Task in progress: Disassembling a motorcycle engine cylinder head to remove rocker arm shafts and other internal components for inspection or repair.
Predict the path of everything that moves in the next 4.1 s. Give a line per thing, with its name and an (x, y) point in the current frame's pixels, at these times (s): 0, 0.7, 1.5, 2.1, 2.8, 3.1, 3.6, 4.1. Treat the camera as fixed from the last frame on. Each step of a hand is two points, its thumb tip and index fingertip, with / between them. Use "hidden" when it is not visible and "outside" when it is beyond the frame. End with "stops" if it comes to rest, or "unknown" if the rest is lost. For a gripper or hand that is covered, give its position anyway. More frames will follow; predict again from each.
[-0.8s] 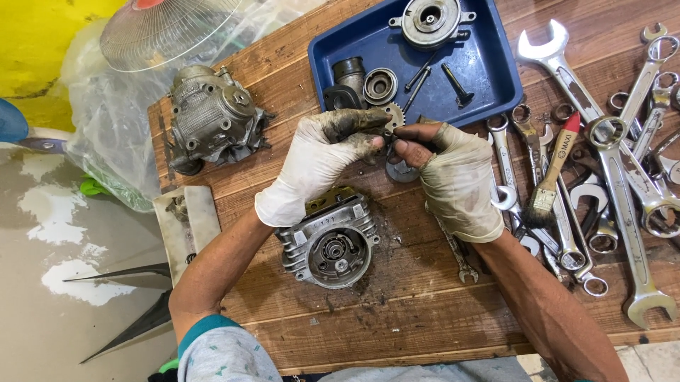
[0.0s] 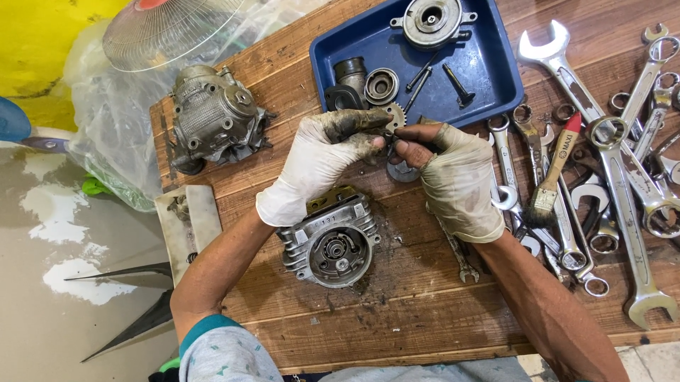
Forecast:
small dark ring-shaped valve seal: (388, 137) (388, 138) (394, 158) (394, 160) (393, 160) (384, 134) (334, 133) hidden
left hand: (391, 140)/(386, 120) (389, 139)/(384, 120) (386, 157)/(385, 117) (381, 167)/(386, 134) (388, 161)/(389, 129) (392, 142)/(389, 110) (325, 139)/(338, 120) (297, 165)/(311, 143)
right hand: (396, 139)/(392, 131) (398, 143)/(391, 136) (404, 167)/(418, 133) (405, 166)/(433, 120) (406, 168)/(430, 118) (406, 148)/(430, 103) (423, 98)/(425, 74) (439, 114)/(436, 112)

